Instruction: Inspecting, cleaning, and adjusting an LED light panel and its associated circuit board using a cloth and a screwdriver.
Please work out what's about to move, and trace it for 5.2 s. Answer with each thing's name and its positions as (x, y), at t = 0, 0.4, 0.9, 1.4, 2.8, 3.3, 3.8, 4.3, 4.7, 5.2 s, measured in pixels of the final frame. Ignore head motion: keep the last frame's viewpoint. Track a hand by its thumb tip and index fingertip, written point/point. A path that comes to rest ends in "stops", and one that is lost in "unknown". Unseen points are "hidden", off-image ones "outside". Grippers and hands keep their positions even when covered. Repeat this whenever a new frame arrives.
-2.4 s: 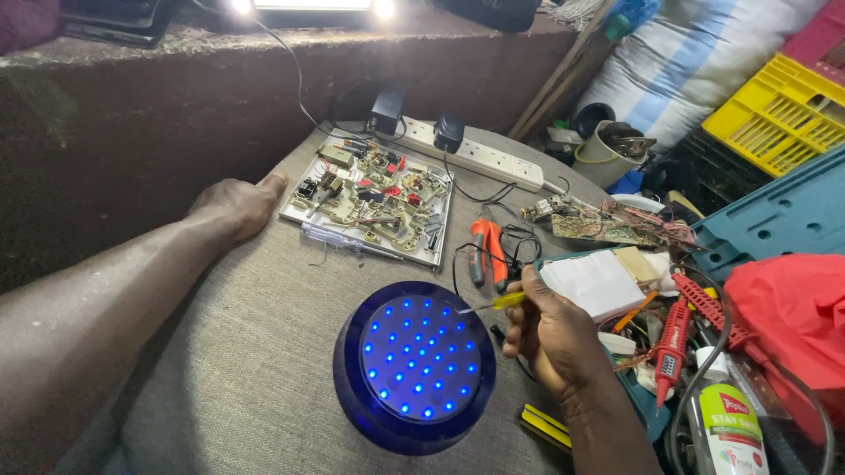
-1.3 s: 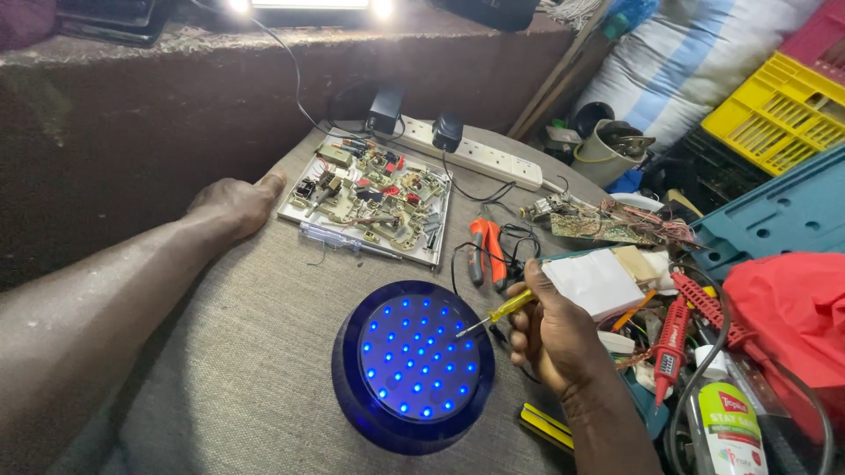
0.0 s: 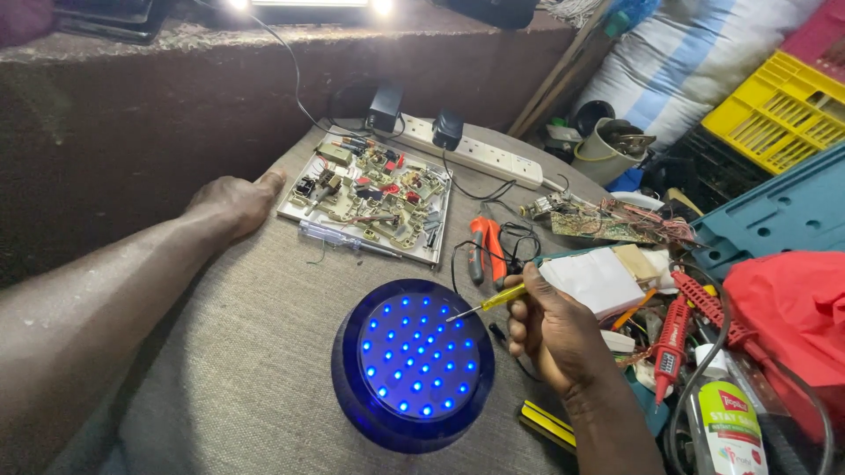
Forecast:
small yellow screwdriver: (490, 303) (493, 314) (495, 319) (491, 314) (499, 320) (494, 313) (487, 310) (497, 322) (507, 331) (499, 316)
right hand: (529, 264)/(503, 283) (526, 269)/(505, 293) (525, 270)/(503, 294) (530, 262)/(500, 291) (525, 268)/(512, 304) (526, 262)/(508, 297) (512, 280)/(510, 294) (542, 319)/(523, 317) (547, 304)/(522, 309) (545, 303)/(522, 306)

